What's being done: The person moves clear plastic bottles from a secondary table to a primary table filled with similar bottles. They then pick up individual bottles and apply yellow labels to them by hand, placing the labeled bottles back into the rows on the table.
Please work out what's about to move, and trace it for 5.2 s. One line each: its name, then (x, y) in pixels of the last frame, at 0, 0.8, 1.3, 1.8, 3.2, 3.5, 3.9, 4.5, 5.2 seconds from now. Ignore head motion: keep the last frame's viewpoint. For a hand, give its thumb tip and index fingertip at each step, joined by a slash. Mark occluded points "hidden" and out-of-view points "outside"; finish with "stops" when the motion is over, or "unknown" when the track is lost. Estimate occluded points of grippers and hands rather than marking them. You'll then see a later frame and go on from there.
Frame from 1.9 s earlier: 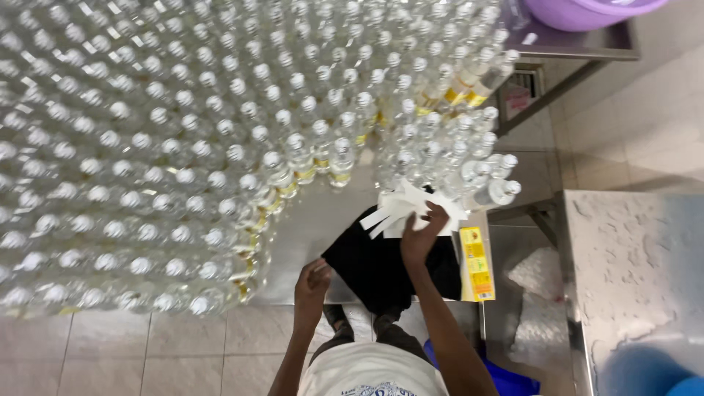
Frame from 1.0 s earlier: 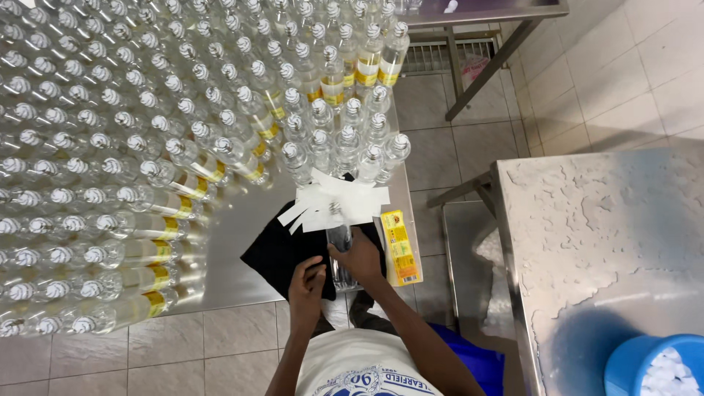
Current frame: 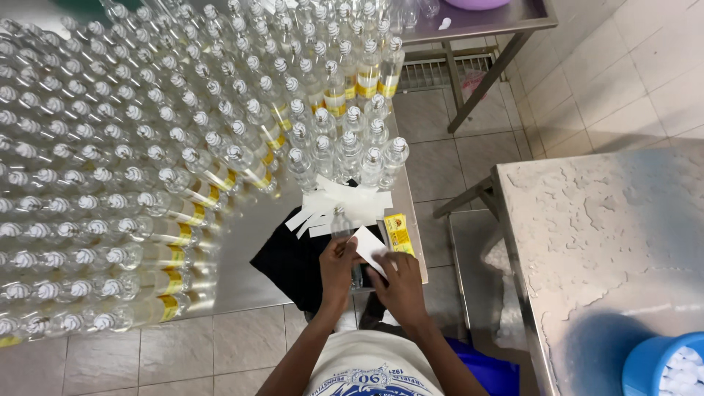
yellow label: (374, 252) (321, 283) (323, 289) (318, 270) (395, 254) (398, 260) (399, 260) (413, 224) (382, 247)
white backing paper strip: hidden hidden hidden hidden hidden hidden (394, 243) (363, 215) (328, 202)
left hand: (356, 247)/(359, 244) (317, 273)/(324, 267) (314, 283)/(323, 278) (294, 261)/(300, 255) (376, 242)/(384, 232) (387, 249)/(389, 236) (379, 243)/(392, 240) (340, 204)/(352, 202) (371, 226)/(385, 224)
right hand: (375, 274)/(376, 261) (321, 278)/(322, 262) (321, 281)/(318, 275) (344, 295)/(340, 299) (400, 240)/(391, 241) (405, 242)/(397, 241) (405, 244)/(395, 240) (443, 233)/(441, 223) (395, 239)/(390, 230)

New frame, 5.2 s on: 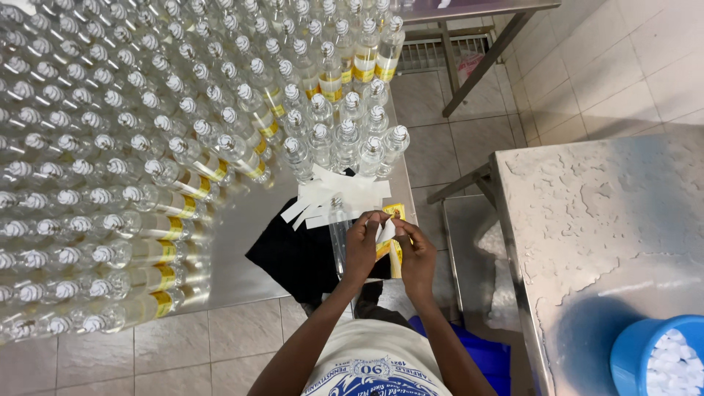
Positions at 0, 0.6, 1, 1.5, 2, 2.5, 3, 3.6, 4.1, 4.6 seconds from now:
clear plastic bottle with white cap: (341, 236) (341, 236) (341, 236) (341, 236) (341, 236) (341, 236) (341, 236) (334, 251) (264, 272) (235, 288)
yellow label: (387, 243) (411, 223) (453, 227) (358, 244) (346, 254) (347, 260) (349, 261) (350, 266) (302, 277) (266, 292)
white backing paper strip: (386, 230) (348, 208) (338, 196) stops
left hand: (375, 221)/(389, 219) (325, 195)/(339, 191) (325, 204)/(302, 206) (346, 257)/(347, 251) (335, 264)/(336, 266) (339, 266)/(340, 279) (342, 265)/(341, 273) (328, 280)/(303, 271) (299, 293)/(282, 276) (264, 308)/(238, 268)
right hand: (401, 234)/(395, 225) (446, 244)/(446, 234) (463, 245)/(467, 235) (360, 270)/(353, 253) (362, 260)/(365, 258) (362, 262)/(366, 261) (361, 264)/(366, 266) (336, 283)/(355, 270) (299, 313)/(327, 264) (247, 320)/(243, 279)

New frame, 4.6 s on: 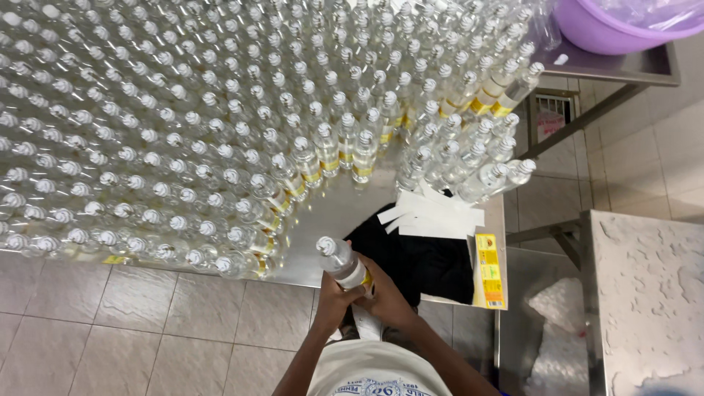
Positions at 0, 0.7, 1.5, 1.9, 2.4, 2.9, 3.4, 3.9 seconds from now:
clear plastic bottle with white cap: (345, 266) (344, 168) (368, 154) stops
clear plastic bottle with white cap: (506, 180) (506, 180) (510, 182) (446, 251) (432, 250) stops
yellow label: (363, 279) (346, 182) (368, 167) stops
yellow label: (491, 271) (491, 271) (491, 271) (491, 271) (491, 271) (485, 263) (510, 285) (528, 371)
left hand: (370, 292)/(349, 249) (321, 283)/(310, 263) (381, 272)/(375, 256) (414, 274)/(414, 263) unknown
right hand: (349, 299)/(352, 260) (334, 186)/(349, 176) (491, 190)/(513, 174) (438, 265)/(449, 270) (481, 270)/(490, 265) (486, 272)/(495, 269) (504, 316)/(512, 319) (505, 350)/(537, 349)

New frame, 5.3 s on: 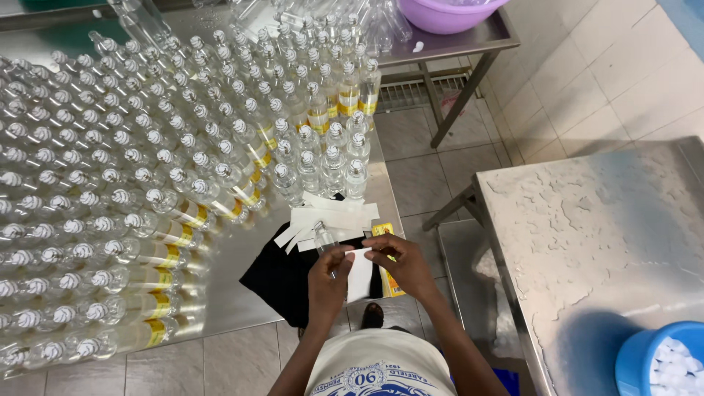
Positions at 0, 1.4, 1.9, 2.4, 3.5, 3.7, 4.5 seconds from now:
yellow label: (359, 274) (343, 296) (301, 316) (291, 324) (343, 273) (365, 260) (405, 226)
left hand: (352, 261)/(353, 255) (332, 286)/(336, 278) (308, 300)/(317, 292) (305, 312)/(315, 308) (327, 266)/(327, 255) (377, 278)/(363, 250) (295, 224)/(299, 225)
right hand: (368, 260)/(365, 250) (347, 283)/(348, 277) (315, 303)/(322, 301) (317, 317)/(324, 318) (365, 261)/(365, 262) (369, 261)/(366, 257) (438, 243)/(441, 244)

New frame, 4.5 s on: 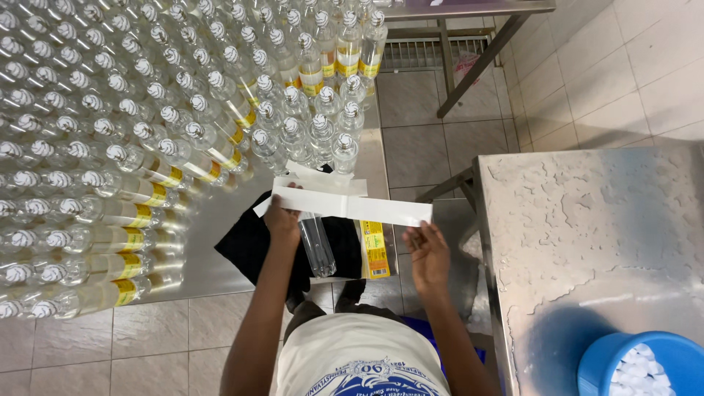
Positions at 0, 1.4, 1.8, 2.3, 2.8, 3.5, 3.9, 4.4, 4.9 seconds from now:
clear plastic bottle with white cap: (316, 239) (316, 239) (316, 239) (316, 239) (316, 239) (252, 246) (205, 268) (167, 284) (166, 219)
yellow label: (389, 212) (322, 259) (322, 254) (323, 255) (325, 252) (294, 260) (259, 260) (217, 284) (200, 234)
left hand: (276, 193)/(280, 193) (300, 270)/(301, 270) (307, 261)/(303, 262) (308, 263)/(303, 264) (313, 260)/(306, 261) (274, 283)/(257, 268) (246, 280)/(231, 257) (208, 300)/(180, 256) (194, 223)/(150, 208)
right hand: (424, 231)/(427, 232) (332, 267)/(340, 277) (324, 256)/(331, 268) (328, 256)/(334, 267) (323, 261)/(332, 263) (280, 291)/(300, 267) (237, 302)/(276, 244) (188, 309)/(187, 267) (231, 232)/(235, 207)

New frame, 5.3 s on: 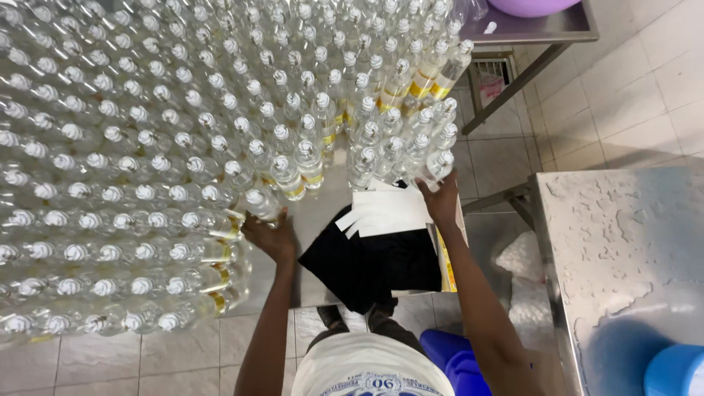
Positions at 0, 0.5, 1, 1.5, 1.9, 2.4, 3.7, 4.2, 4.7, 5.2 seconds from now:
clear plastic bottle with white cap: (436, 169) (403, 246) (400, 248) stops
yellow label: (449, 267) (449, 267) (449, 267) (451, 252) (453, 250) (419, 271) (393, 306) (416, 278) (439, 275) (435, 265)
left hand: (287, 211)/(244, 208) (292, 217)/(260, 211) (391, 270)/(383, 256) (421, 279)/(420, 268) (427, 276)/(424, 260) (397, 268)/(398, 265) (384, 290)/(386, 278) (405, 279)/(403, 270) (425, 270)/(426, 260) (402, 261)/(400, 247)
right hand: (413, 183)/(450, 165) (394, 258)/(414, 242) (427, 255)/(433, 246) (452, 250)/(460, 243) (461, 252)/(464, 252) (416, 288)/(429, 267) (399, 301)/(400, 273) (410, 289)/(416, 268) (439, 272)/(437, 259) (468, 270)/(460, 265)

